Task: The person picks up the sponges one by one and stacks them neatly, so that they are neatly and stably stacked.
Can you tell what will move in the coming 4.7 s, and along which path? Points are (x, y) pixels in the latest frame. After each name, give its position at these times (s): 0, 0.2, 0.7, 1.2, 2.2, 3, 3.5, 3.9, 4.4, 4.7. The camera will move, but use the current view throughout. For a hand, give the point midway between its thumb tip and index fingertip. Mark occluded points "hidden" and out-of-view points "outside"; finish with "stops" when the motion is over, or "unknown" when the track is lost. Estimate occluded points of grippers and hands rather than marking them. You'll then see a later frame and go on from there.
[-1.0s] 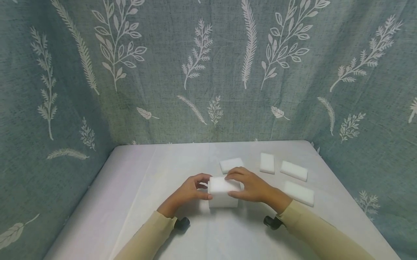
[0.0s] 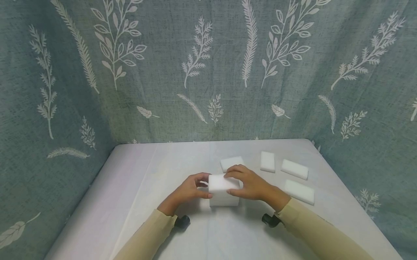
white rectangular sponge: (232, 163) (232, 163) (232, 163) (232, 163) (232, 163) (232, 163) (232, 165) (233, 165) (239, 163) (243, 163)
right hand: (221, 184) (221, 185) (221, 186) (222, 187) (227, 173) (230, 166) (229, 166) (230, 165) (236, 164) (239, 163)

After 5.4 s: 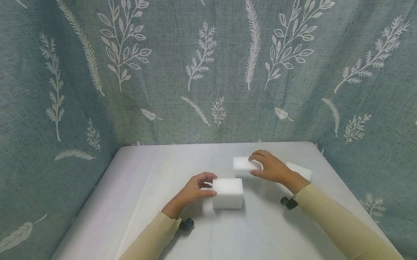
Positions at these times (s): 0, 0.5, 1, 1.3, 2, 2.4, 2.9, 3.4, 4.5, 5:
white rectangular sponge: (248, 165) (245, 165) (239, 176) (234, 178) (229, 181) stops
right hand: (243, 166) (242, 169) (237, 177) (232, 179) (227, 182) stops

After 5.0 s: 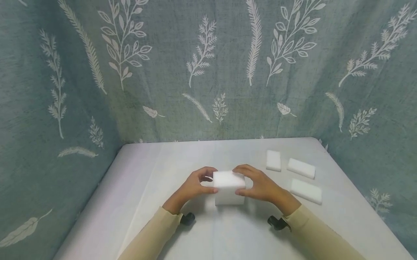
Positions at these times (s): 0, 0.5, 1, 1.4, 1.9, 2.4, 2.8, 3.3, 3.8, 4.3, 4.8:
white rectangular sponge: (274, 160) (274, 160) (274, 160) (274, 160) (272, 158) (272, 159) (271, 158) (266, 155) (256, 159) (251, 161) (250, 161)
right hand: (229, 181) (243, 164) (260, 159) (265, 158) (264, 158) (267, 159) (267, 158) (262, 155) (252, 158) (248, 161) (246, 160)

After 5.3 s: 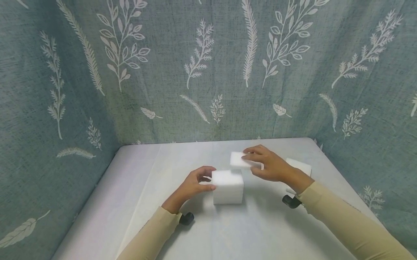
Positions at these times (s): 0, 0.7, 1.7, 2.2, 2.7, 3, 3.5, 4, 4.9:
white rectangular sponge: (246, 160) (239, 167) (228, 174) stops
right hand: (241, 162) (235, 168) (225, 176) (223, 177) (223, 179) (223, 179) (223, 179) (228, 175) (262, 178)

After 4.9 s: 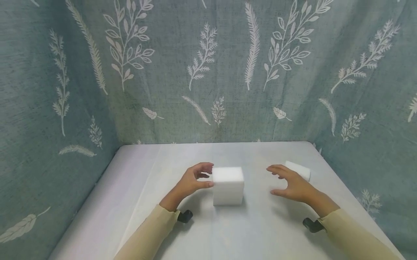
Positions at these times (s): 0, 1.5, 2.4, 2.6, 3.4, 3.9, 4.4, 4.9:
white rectangular sponge: hidden (298, 190) (298, 187) (298, 181) (284, 169) (276, 165) (265, 161) (256, 159)
right hand: (263, 179) (294, 193) (295, 188) (294, 184) (280, 171) (272, 167) (261, 165) (251, 163)

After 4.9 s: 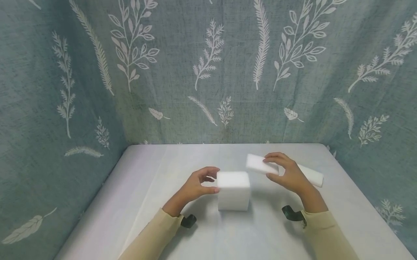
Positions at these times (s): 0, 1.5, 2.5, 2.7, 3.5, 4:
white rectangular sponge: (263, 165) (237, 174) (234, 177) stops
right hand: (258, 168) (235, 175) (231, 178) (230, 178) (231, 179) (234, 179)

